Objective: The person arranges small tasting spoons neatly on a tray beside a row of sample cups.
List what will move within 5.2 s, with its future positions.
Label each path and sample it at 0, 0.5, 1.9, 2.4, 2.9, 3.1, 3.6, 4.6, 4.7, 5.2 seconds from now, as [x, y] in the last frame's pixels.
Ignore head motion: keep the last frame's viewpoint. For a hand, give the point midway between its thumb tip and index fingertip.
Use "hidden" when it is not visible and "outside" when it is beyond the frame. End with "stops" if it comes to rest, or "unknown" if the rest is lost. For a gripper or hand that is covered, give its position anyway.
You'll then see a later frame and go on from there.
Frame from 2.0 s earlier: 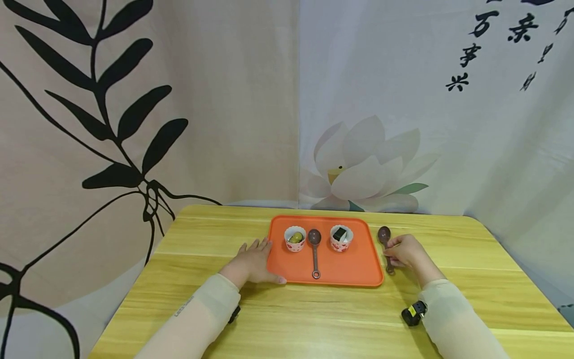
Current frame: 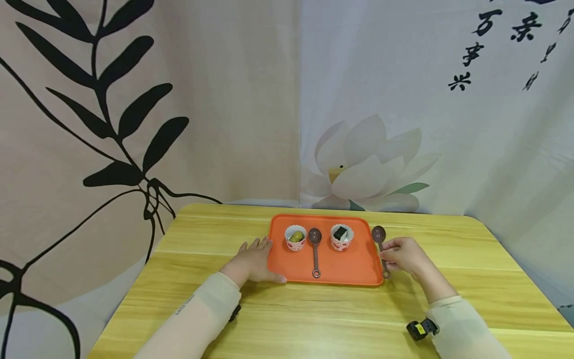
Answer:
brown plastic spoon: [382, 250] [375, 250] [365, 254] stops
right hand: [375, 252] [368, 251] [360, 255] [359, 256] [359, 257] [360, 257] [360, 258] [363, 257] stops

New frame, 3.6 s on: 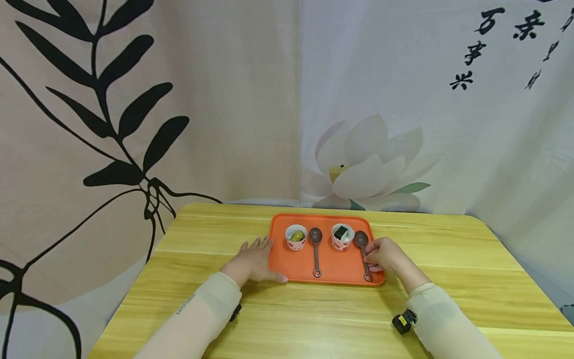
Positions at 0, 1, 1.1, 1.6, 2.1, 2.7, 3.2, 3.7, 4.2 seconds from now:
right hand: [361, 257] [363, 257] [364, 256] [367, 255] [370, 253] [373, 249] [378, 245] [390, 240] [395, 234]

